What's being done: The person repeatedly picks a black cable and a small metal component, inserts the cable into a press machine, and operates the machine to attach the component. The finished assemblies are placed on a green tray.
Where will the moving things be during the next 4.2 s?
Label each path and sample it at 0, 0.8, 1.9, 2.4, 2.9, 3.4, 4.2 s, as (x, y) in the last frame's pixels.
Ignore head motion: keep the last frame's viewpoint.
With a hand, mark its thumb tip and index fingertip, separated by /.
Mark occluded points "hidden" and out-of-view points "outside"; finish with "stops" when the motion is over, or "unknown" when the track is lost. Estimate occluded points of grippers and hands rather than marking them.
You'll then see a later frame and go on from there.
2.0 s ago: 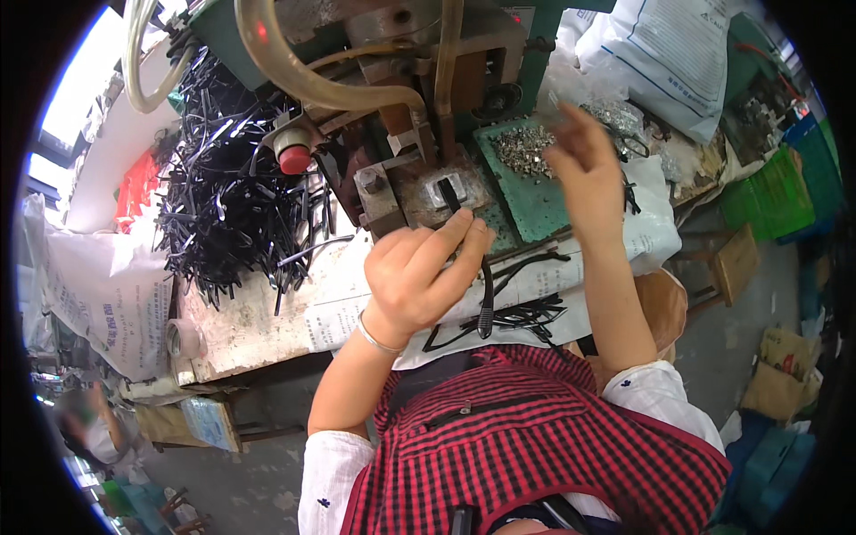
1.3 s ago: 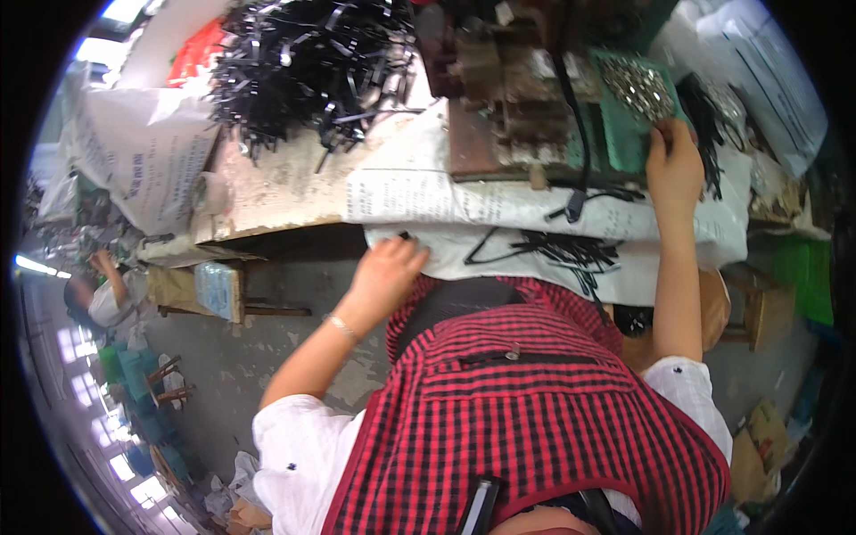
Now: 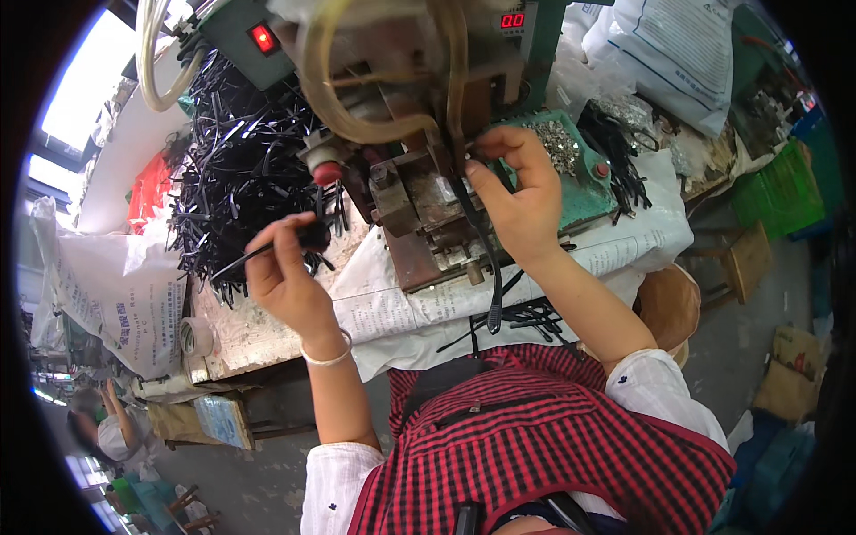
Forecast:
black plastic strip: (261, 250) (491, 263) (486, 246) (486, 246) (486, 246) hidden hidden
black plastic strip: hidden hidden hidden hidden (327, 263) (495, 261) (520, 221)
left hand: (285, 229)/(291, 223) (483, 231)/(484, 228) (291, 232)/(282, 248) (295, 223)/(293, 231) (350, 231)/(338, 228) (489, 233)/(492, 230) (377, 193)/(317, 165)
right hand: (468, 169)/(479, 141) (583, 167)/(577, 151) (576, 189)/(574, 180) (575, 198)/(571, 187) (462, 171)/(474, 131) (581, 151)/(581, 127) (558, 172)/(553, 164)

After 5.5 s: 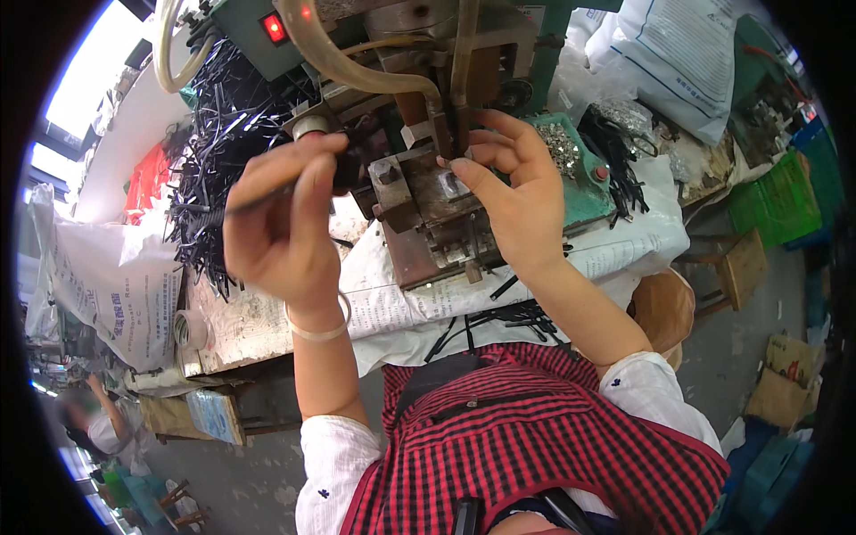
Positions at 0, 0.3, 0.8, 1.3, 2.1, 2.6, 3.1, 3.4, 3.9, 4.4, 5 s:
black plastic strip: (261, 198) (482, 250) (495, 260) (489, 237) (489, 237) (489, 237) hidden hidden hidden hidden hidden
black plastic strip: hidden hidden hidden hidden hidden (310, 223) (444, 213) (499, 253) (492, 237) stops
left hand: (318, 177)/(297, 169) (483, 235)/(475, 224) (498, 243)/(492, 237) (406, 245)/(377, 225) (313, 203)/(303, 207) (318, 218)/(314, 215) (465, 253)/(450, 240) (503, 236)/(495, 229) (448, 264)/(439, 247) (292, 179)/(255, 168) (290, 196)/(285, 190)
right hand: (459, 175)/(474, 126) (526, 167)/(515, 139) (576, 172)/(575, 160) (561, 184)/(566, 180) (569, 168)/(569, 159) (478, 161)/(486, 137) (481, 197)/(482, 131) (582, 159)/(587, 135) (567, 191)/(570, 185) (552, 180)/(551, 171) (499, 166)/(497, 152)

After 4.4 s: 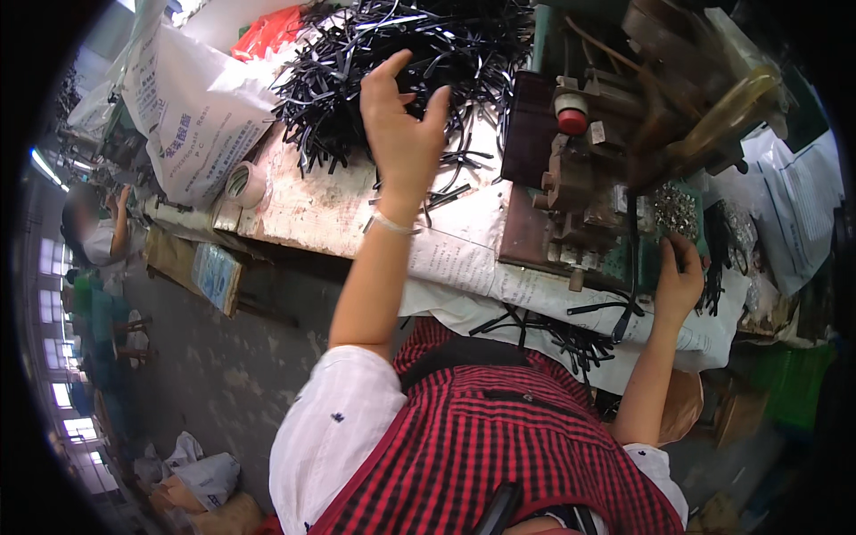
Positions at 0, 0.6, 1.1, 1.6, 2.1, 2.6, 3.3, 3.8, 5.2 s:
black plastic strip: hidden (440, 122) (423, 134) (635, 284) (636, 267) (636, 267) (636, 267) hidden hidden
black plastic strip: hidden hidden hidden hidden hidden hidden hidden (486, 246) (622, 275)
left hand: (456, 100)/(427, 68) (436, 113)/(433, 105) (469, 133)/(469, 131) (624, 259)/(631, 257) (580, 281)/(592, 272) (413, 131)/(409, 127) (437, 129)/(427, 126) (582, 221)/(584, 205) (445, 107)/(441, 97)
right hand: (666, 242)/(668, 234) (652, 208)/(657, 195) (635, 214)/(663, 169) (692, 247)/(696, 231) (667, 253)/(669, 250) (681, 236)/(683, 225) (656, 210)/(660, 195) (637, 227)/(667, 175) (673, 230)/(676, 219)

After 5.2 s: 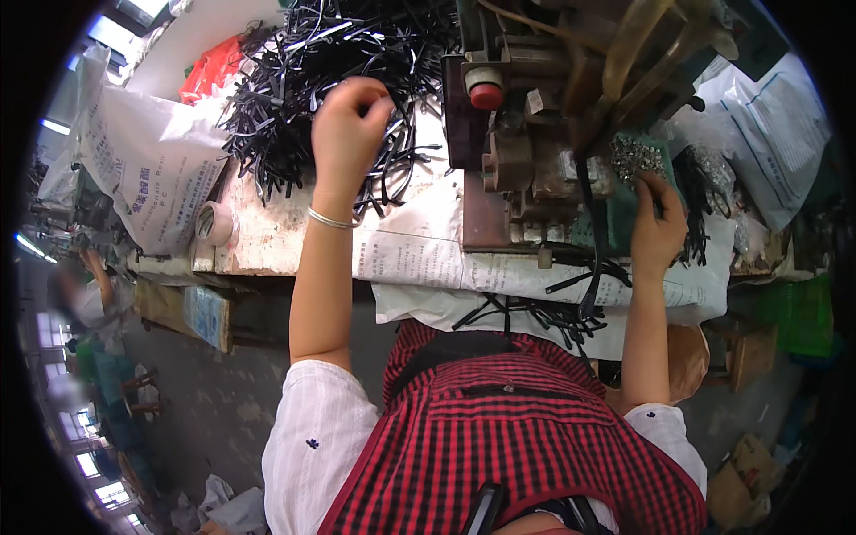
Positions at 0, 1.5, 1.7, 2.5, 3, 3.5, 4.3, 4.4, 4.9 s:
left hand: (379, 110)/(374, 101) (586, 236)/(595, 229) (586, 234)/(592, 227) (338, 154)/(336, 137) (369, 124)/(363, 118) (342, 126)/(346, 107) (542, 234)/(555, 228) (565, 239)/(581, 237) (563, 226)/(584, 232)
right hand: (639, 185)/(640, 173) (630, 193)/(624, 171) (665, 201)/(663, 184) (654, 204)/(656, 198) (676, 250)/(680, 241) (591, 153)/(604, 133) (636, 223)/(640, 202) (636, 221)/(640, 199) (646, 218)/(649, 210)

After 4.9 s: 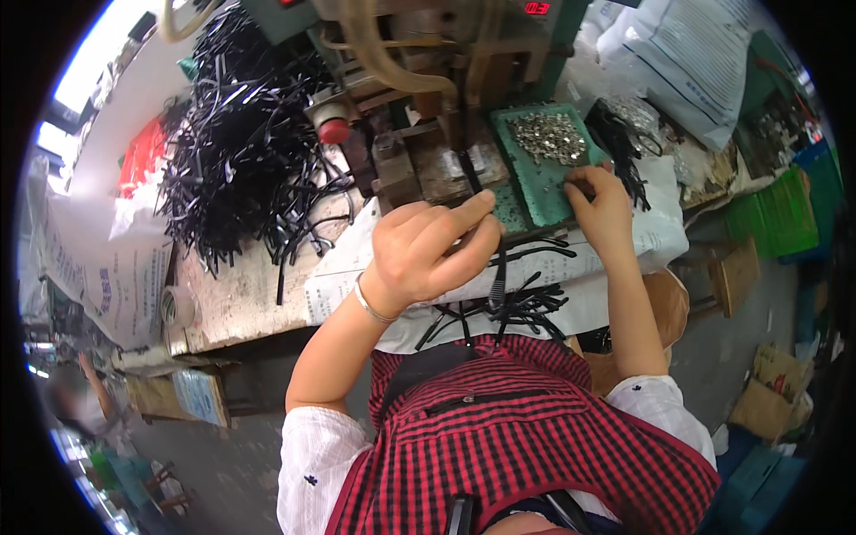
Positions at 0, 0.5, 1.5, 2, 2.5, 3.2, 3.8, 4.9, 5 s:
black plastic strip: hidden hidden (307, 221) (356, 260) (267, 122) (495, 240) (490, 226) stops
black plastic strip: hidden hidden hidden hidden hidden hidden hidden (265, 212) (293, 190)
left hand: (472, 223)/(489, 223) (462, 469)/(492, 481) (301, 224)/(297, 221) (374, 217)/(368, 209) (297, 110)/(291, 108) (484, 217)/(486, 214) (386, 190)/(365, 183) (270, 208)/(270, 202) (273, 189)/(278, 179)
right hand: (573, 186)/(574, 177) (589, 182)/(589, 172) (496, 143)/(496, 129) (476, 191)/(489, 117) (491, 185)/(459, 144) (573, 194)/(577, 188) (568, 166)/(571, 158) (477, 150)/(498, 120) (472, 149)/(494, 109)

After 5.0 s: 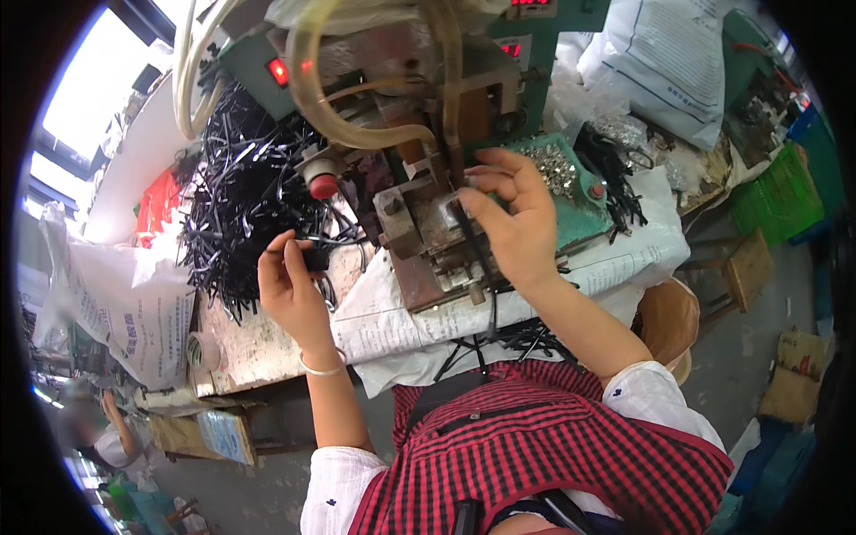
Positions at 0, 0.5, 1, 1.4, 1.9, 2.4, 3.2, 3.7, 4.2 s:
black plastic strip: (308, 245) (492, 274) (491, 273) (488, 263) (488, 263) (488, 263) hidden hidden hidden
black plastic strip: hidden hidden hidden hidden hidden (295, 243) (489, 280) (485, 266) (485, 266)
left hand: (290, 244)/(293, 234) (497, 261)/(494, 257) (482, 283)/(493, 259) (358, 257)/(313, 229) (320, 230)/(323, 222) (302, 235)/(300, 221) (482, 278)/(496, 261) (482, 277)/(496, 257) (336, 192)/(295, 180)
right hand: (463, 196)/(479, 157) (566, 158)/(569, 132) (548, 222)/(550, 217) (562, 199)/(561, 192) (603, 220)/(602, 212) (475, 194)/(478, 171) (584, 166)/(588, 140) (555, 215)/(558, 210) (567, 190)/(563, 181)

